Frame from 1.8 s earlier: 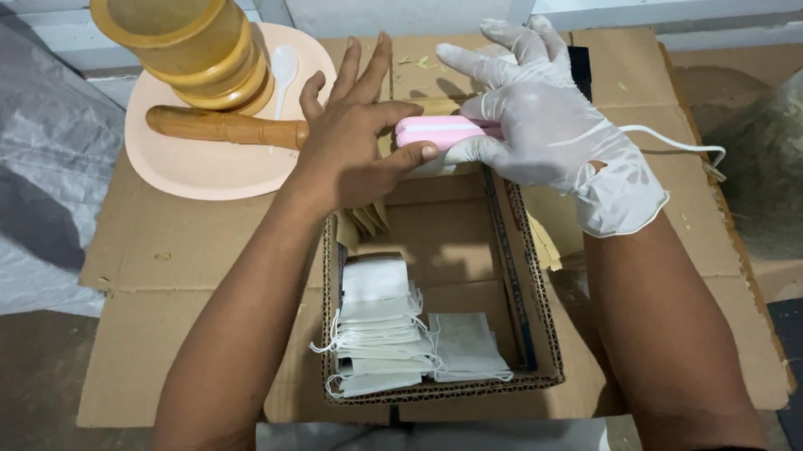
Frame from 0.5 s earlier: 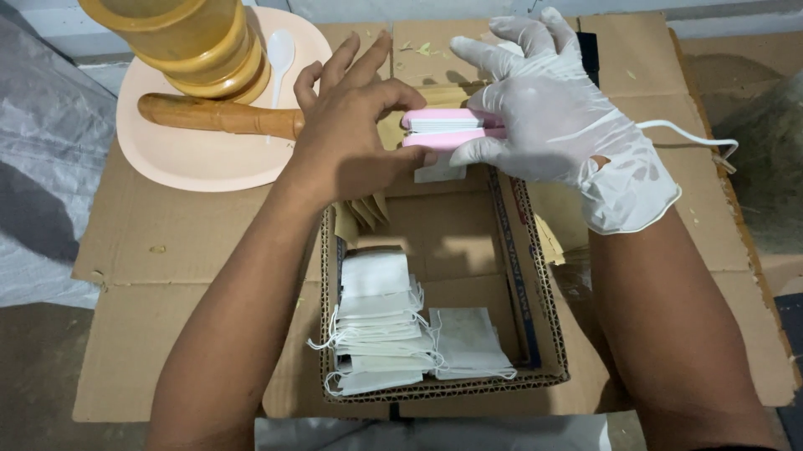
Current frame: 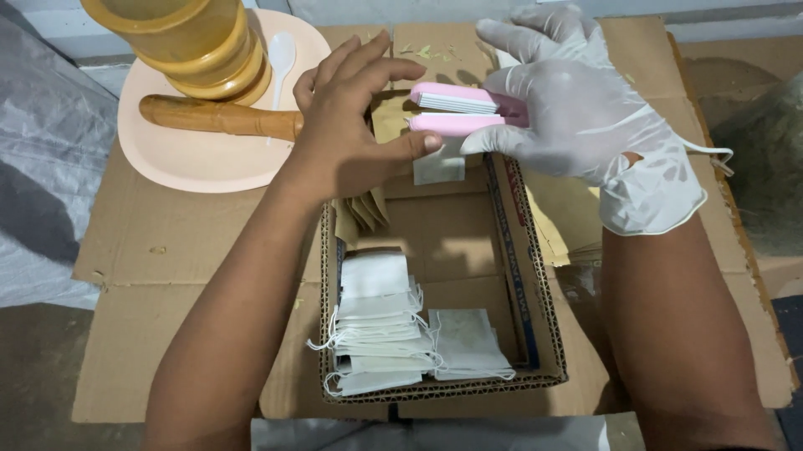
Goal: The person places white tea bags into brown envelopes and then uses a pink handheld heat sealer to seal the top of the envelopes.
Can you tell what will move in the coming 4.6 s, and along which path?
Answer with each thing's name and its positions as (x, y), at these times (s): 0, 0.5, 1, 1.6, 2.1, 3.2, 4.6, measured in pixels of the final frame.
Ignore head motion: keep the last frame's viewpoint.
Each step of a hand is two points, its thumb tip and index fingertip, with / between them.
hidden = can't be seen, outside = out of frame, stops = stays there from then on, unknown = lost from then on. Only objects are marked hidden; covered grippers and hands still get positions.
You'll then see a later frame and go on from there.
pink handheld heat sealer: (489, 110) (595, 98) outside outside (741, 282) stops
brown paper envelope: (565, 210) (565, 210) (565, 210) (565, 210) (576, 218) (562, 212) (404, 137)
left hand: (438, 145)/(425, 74) (454, 153)/(443, 41) (634, 209)/(639, 67) (666, 215)/(652, 192) (587, 207)/(615, 193) (593, 192)/(603, 181) (353, 107)/(348, 115)
right hand: (469, 146)/(486, 104) (484, 144)/(490, 72) (626, 174)/(665, 99) (660, 191)/(697, 192) (633, 200)/(632, 181) (580, 224)/(602, 203) (426, 129)/(424, 109)

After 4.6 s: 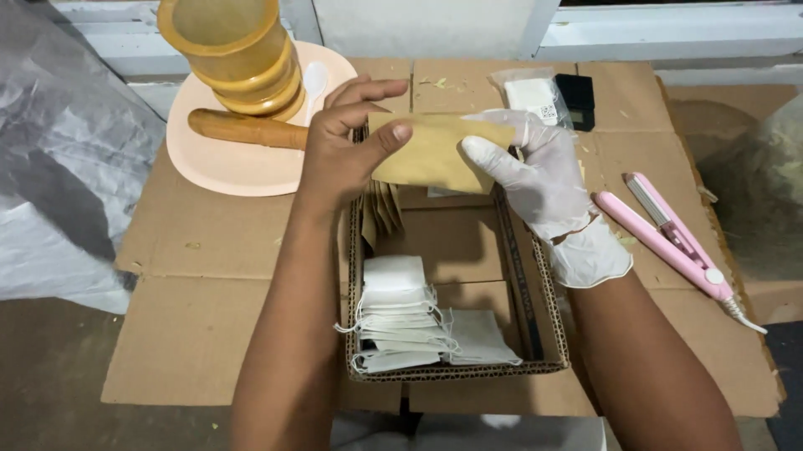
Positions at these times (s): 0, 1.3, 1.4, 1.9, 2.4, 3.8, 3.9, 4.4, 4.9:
brown paper envelope: (442, 153) (507, 115) (503, 118) (487, 148) (491, 167) (474, 105) (482, 94) (475, 138) (483, 139)
left hand: (408, 124)/(400, 131) (461, 122)/(454, 57) (473, 149)/(468, 49) (476, 136)/(481, 104) (488, 157)/(493, 108) (445, 110)/(444, 79) (455, 118)/(448, 77) (499, 183)/(483, 73) (496, 180)/(494, 101)
right hand: (468, 145)/(465, 129) (529, 87)/(532, 70) (523, 93)/(539, 82) (505, 140)/(519, 121) (514, 143)/(538, 161) (510, 117)/(497, 93) (516, 104)/(516, 102) (492, 131)/(511, 143) (495, 128)/(521, 136)

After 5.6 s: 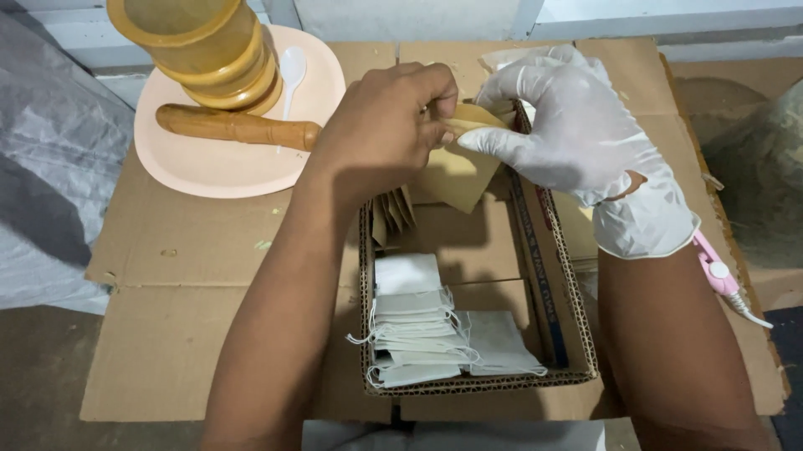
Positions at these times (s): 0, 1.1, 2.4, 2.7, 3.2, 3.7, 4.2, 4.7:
brown paper envelope: (459, 160) (466, 147) (470, 104) (461, 117) (456, 131) (455, 126) (451, 144) (452, 138)
left hand: (438, 123)/(444, 126) (515, 202)/(468, 34) (484, 200)/(461, 31) (476, 185)/(460, 47) (491, 209)/(445, 74) (482, 196)/(450, 118) (478, 199)/(443, 93) (476, 186)/(465, 86)
right hand: (463, 138)/(489, 109) (473, 125)/(483, 148) (475, 101)/(482, 118) (470, 115)/(491, 147) (449, 137)/(482, 175) (444, 140)/(461, 169) (450, 160)/(441, 163) (456, 146)/(477, 173)

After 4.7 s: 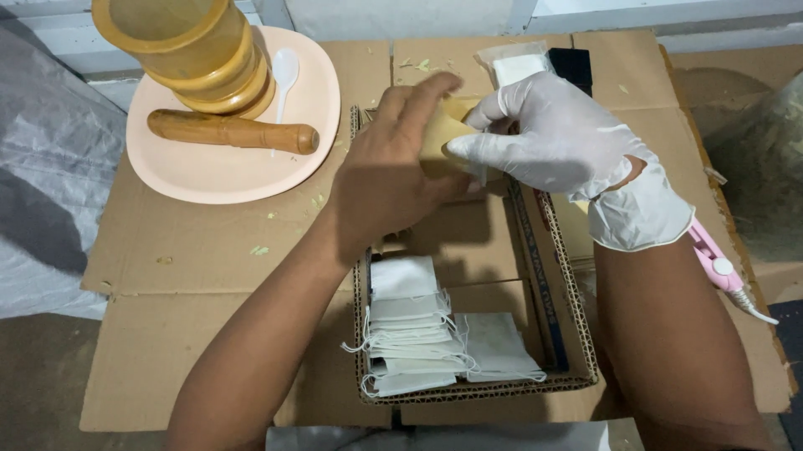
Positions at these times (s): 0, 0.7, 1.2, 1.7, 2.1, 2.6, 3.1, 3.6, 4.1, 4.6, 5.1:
white tea bag: (478, 170) (478, 170) (478, 170) (477, 150) (500, 72) hidden (494, 80) (473, 85) (468, 117) (451, 117) hidden
left hand: (472, 186)/(459, 83) (470, 188)/(448, 120) (466, 196)/(433, 90) (472, 196)/(431, 84) (470, 195)/(427, 82) (477, 192)/(428, 78) (482, 197)/(430, 76) (485, 208)/(430, 74) (475, 202)/(427, 74) (477, 206)/(426, 74) (469, 203)/(425, 69)
right hand: (450, 146)/(473, 173) (485, 99)/(487, 96) (482, 131)/(481, 123) (499, 122)/(500, 127) (543, 55)/(527, 49) (495, 59)/(532, 44) (502, 86)/(514, 49) (466, 101)/(482, 68) (469, 86)/(470, 75) (466, 101)/(454, 83) (461, 145)/(443, 75)

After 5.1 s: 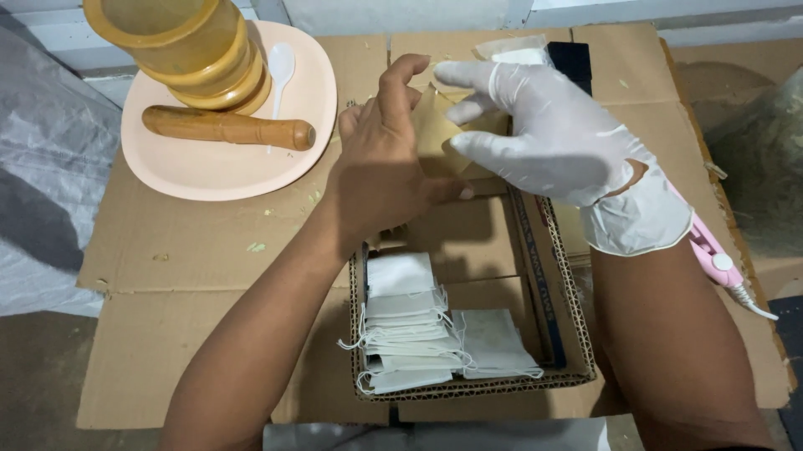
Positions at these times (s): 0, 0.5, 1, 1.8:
right hand: (459, 139)/(441, 68) (466, 144)/(457, 41) (462, 94)/(452, 49) (482, 158)/(441, 48)

